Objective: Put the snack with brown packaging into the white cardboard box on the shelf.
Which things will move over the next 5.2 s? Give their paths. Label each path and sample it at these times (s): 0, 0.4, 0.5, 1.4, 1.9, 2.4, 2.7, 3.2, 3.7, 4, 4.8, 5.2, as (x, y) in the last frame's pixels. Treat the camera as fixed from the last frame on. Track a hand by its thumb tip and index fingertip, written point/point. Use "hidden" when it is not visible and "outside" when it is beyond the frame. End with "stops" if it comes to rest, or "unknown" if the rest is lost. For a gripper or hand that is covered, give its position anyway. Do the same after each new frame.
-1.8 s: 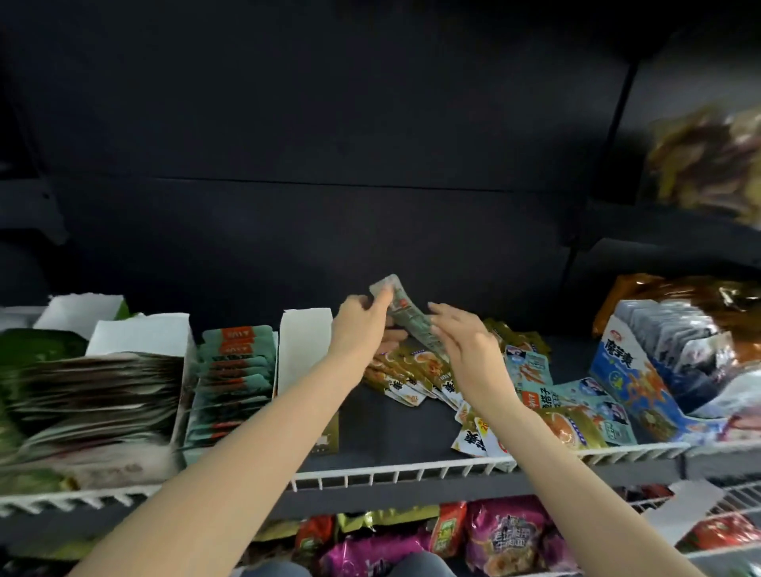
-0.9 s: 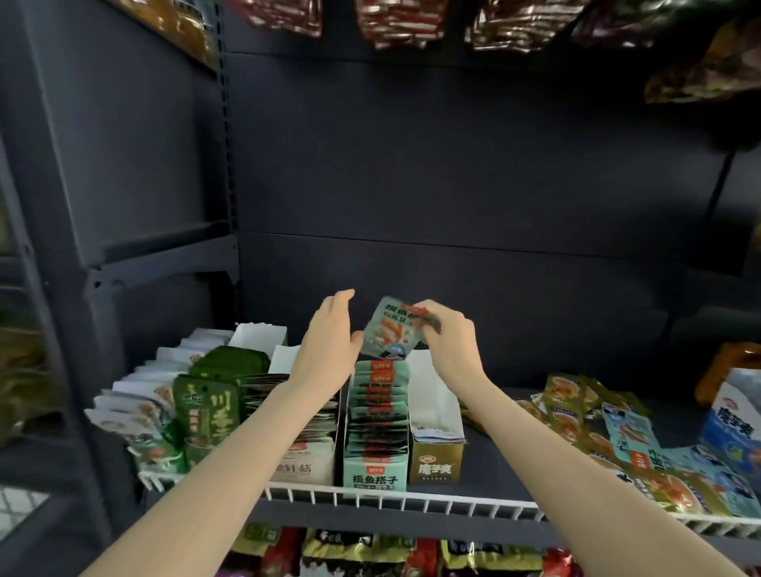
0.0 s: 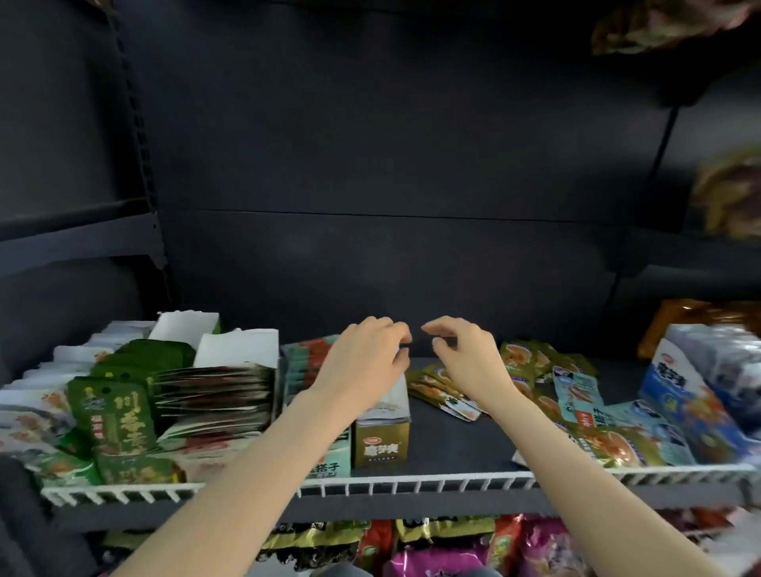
teal snack packet: (578, 396) (578, 396) (586, 389) (493, 343) (341, 314) (330, 353) (310, 341) (310, 341) (310, 341) (310, 341) hidden hidden
teal snack packet: (649, 429) (649, 429) (649, 429) (649, 429) (649, 429) (649, 429) (649, 429) (649, 429) (561, 371) (503, 356) (328, 327) (344, 339)
left hand: (404, 338)/(408, 326) (498, 390)/(477, 354) (499, 400)/(476, 362) (495, 389)/(499, 328) (321, 303)/(336, 296) (321, 336)/(328, 333) (397, 323)/(406, 320) (536, 422)/(513, 385) (542, 414)/(529, 382) (501, 351)/(499, 353) (309, 316)/(309, 315) (341, 326)/(339, 311)
right hand: (432, 336)/(414, 324) (533, 394)/(561, 369) (539, 400)/(565, 377) (519, 333)/(506, 324) (366, 311)/(352, 309) (345, 334)/(334, 337) (442, 343)/(428, 335) (560, 416)/(596, 390) (577, 359)/(559, 351) (541, 327)/(532, 315) (348, 328)/(339, 335) (371, 334)/(360, 324)

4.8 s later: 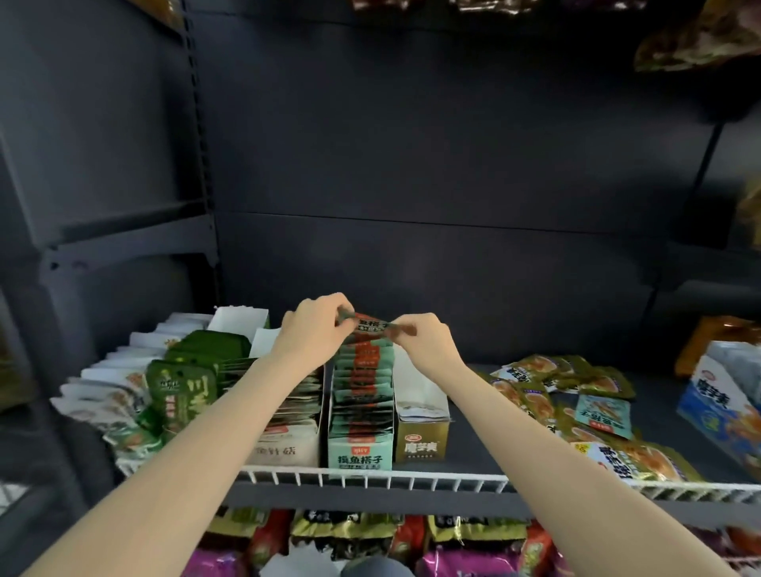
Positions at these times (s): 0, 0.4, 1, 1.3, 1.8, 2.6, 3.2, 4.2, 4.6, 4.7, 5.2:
teal snack packet: (371, 326) (386, 338) (360, 329) (360, 329) (360, 329) (360, 329) (360, 329) (360, 329) (360, 329) (360, 329) hidden
teal snack packet: (603, 414) (603, 414) (602, 403) (619, 402) (549, 332) (361, 314) (382, 326) (362, 318) stops
brown and white snack packet: hidden hidden hidden hidden hidden hidden hidden (518, 405) (495, 353) (483, 347) (461, 349)
left hand: (355, 315)/(354, 313) (385, 325)/(381, 311) (537, 415)/(518, 380) (530, 411)/(518, 392) (528, 347)/(523, 337) (344, 312)/(340, 318) (379, 315)/(374, 312) (506, 422)/(498, 386) (529, 349)/(514, 374) (513, 339)/(501, 358) (424, 342)/(414, 305)
right hand: (390, 328)/(381, 334) (412, 334)/(401, 324) (579, 420)/(587, 385) (597, 410)/(591, 405) (572, 327)/(564, 329) (370, 315)/(374, 322) (409, 324)/(400, 324) (527, 422)/(542, 412) (529, 377)/(518, 366) (517, 371)/(508, 354) (496, 340)/(497, 340)

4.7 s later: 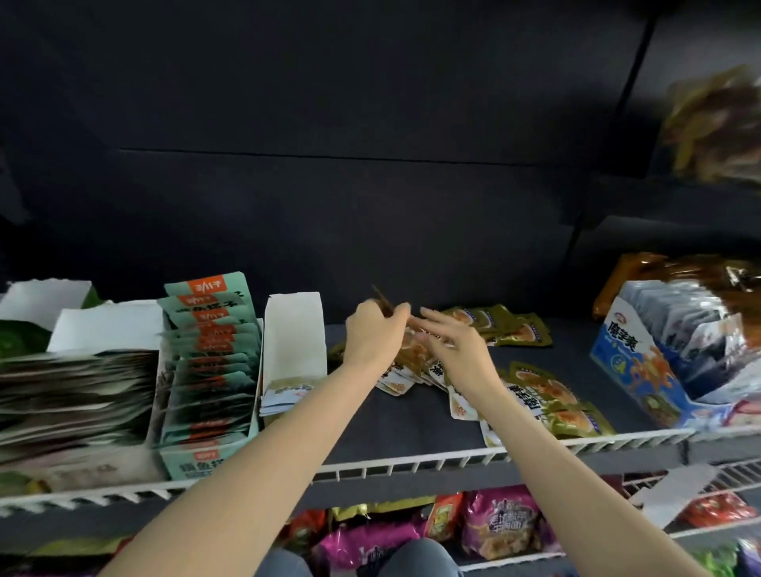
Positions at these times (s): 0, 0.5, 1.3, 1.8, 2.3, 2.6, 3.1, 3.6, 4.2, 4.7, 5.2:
brown and white snack packet: (388, 305) (351, 311) (305, 386) (298, 385) (291, 385) (291, 385) (291, 385) hidden hidden hidden hidden
brown and white snack packet: hidden hidden hidden hidden (458, 364) (457, 350) (434, 373) (363, 307) (296, 368) (295, 392) (294, 381)
left hand: (408, 296)/(400, 318) (281, 310)/(266, 263) (273, 369)/(281, 366) (362, 349)/(378, 334) (410, 383)/(401, 365) (409, 373)/(401, 382) (421, 351)/(417, 353) (350, 328)/(326, 286) (276, 350)/(290, 346) (286, 369)/(292, 354) (405, 375)/(405, 358)
right hand: (414, 332)/(405, 313) (376, 301)/(378, 300) (316, 377)/(303, 378) (433, 355)/(414, 344) (446, 388)/(454, 374) (462, 373)/(454, 366) (452, 364)/(445, 379) (389, 322)/(379, 297) (284, 373)/(292, 356) (308, 371)/(304, 365) (435, 387)/(460, 362)

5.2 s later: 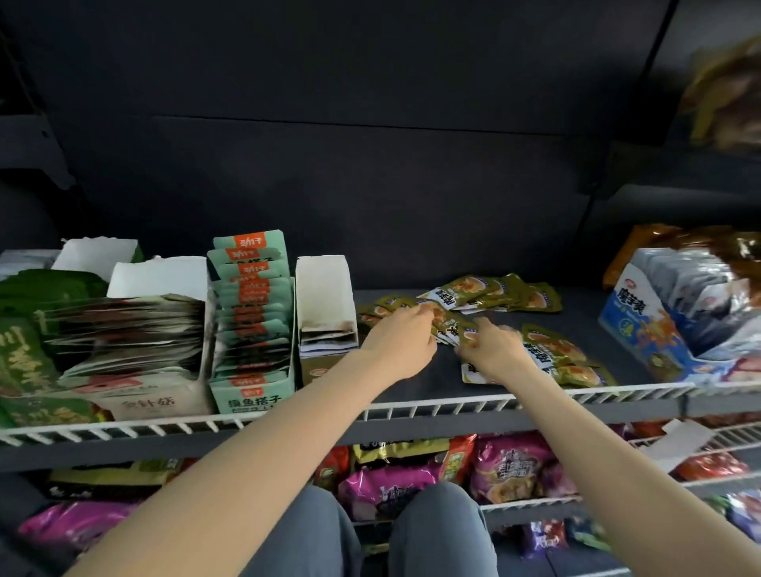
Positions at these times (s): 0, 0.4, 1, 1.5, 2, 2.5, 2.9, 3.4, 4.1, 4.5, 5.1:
brown and white snack packet: (470, 345) (460, 308) (378, 294) (344, 290) (336, 310) (329, 321) (324, 329) (324, 329) hidden hidden hidden
brown and white snack packet: hidden hidden hidden hidden hidden (428, 318) (428, 318) (458, 314) (337, 276) (324, 316) (326, 319)
left hand: (430, 330)/(428, 317) (439, 320)/(429, 333) (344, 279)/(339, 263) (304, 282)/(304, 241) (312, 289)/(324, 280) (385, 299)/(391, 293) (429, 336)/(417, 304) (436, 317)/(432, 294) (331, 272)/(323, 269) (306, 289)/(312, 287) (419, 312)/(421, 295)
right hand: (454, 345)/(477, 324) (475, 328)/(471, 318) (403, 301)/(418, 286) (362, 273)/(344, 258) (356, 297)/(340, 299) (422, 310)/(408, 302) (450, 336)/(468, 316) (452, 333)/(464, 296) (375, 273)/(348, 260) (351, 300)/(336, 298) (445, 318)/(448, 303)

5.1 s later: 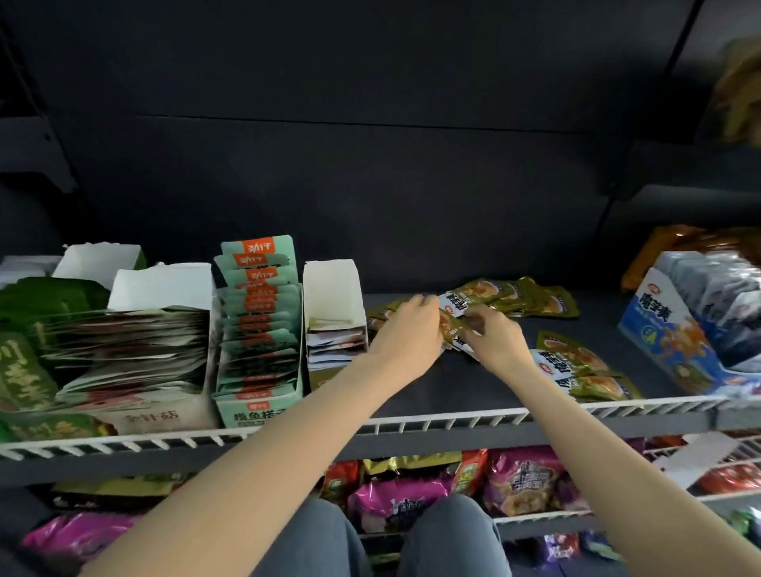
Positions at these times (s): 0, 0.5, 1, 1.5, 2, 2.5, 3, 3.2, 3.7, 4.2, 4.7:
brown and white snack packet: (454, 331) (464, 322) (439, 285) (335, 305) (335, 316) (335, 325) (335, 325) hidden hidden hidden hidden
brown and white snack packet: hidden hidden (424, 327) (424, 327) (424, 327) (437, 320) (462, 291) (441, 267) (330, 275) (344, 285) (344, 311)
left hand: (432, 321)/(433, 302) (439, 351)/(422, 327) (422, 276)/(423, 272) (319, 285)/(327, 272) (368, 299)/(378, 278) (423, 348)/(405, 310) (432, 301)/(439, 273) (411, 265)/(420, 258) (313, 275)/(306, 258) (322, 271)/(322, 258) (324, 292)/(330, 285)
right hand: (458, 326)/(461, 310) (469, 346)/(484, 314) (448, 282)/(440, 263) (356, 297)/(339, 289) (408, 299)/(398, 293) (446, 345)/(466, 320) (474, 284)/(468, 278) (454, 272)/(446, 256) (368, 263)/(350, 258) (376, 270)/(367, 272) (366, 304)/(346, 306)

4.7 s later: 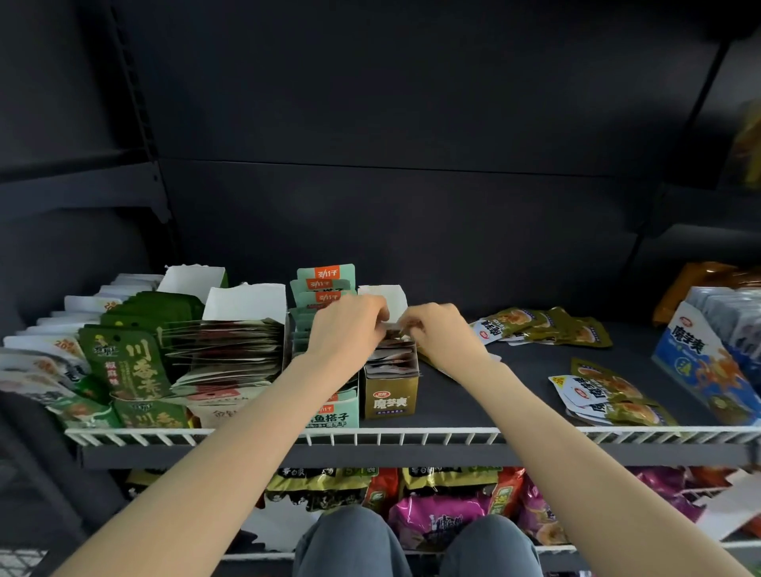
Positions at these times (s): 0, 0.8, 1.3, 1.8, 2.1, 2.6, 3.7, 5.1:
brown and white snack packet: (392, 330) (378, 340) hidden hidden hidden hidden hidden hidden
brown and white snack packet: (480, 345) (466, 339) (486, 298) (395, 307) (398, 314) (377, 336) stops
brown and white snack packet: hidden hidden (456, 358) (456, 358) (456, 358) (456, 358) (471, 282) (380, 329)
brown and white snack packet: hidden hidden hidden hidden hidden hidden (461, 358) (446, 347)
left hand: (383, 311)/(387, 305) (464, 371)/(442, 344) (467, 290)/(473, 287) (386, 292)/(381, 283) (393, 298)/(392, 294) (446, 333)/(451, 309) (446, 276)/(451, 272) (465, 365)/(468, 358)
right hand: (417, 323)/(398, 324) (474, 365)/(493, 340) (507, 290)/(498, 277) (426, 297)/(407, 287) (426, 301)/(407, 302) (475, 338)/(465, 322) (487, 288)/(486, 284) (477, 373)/(485, 367)

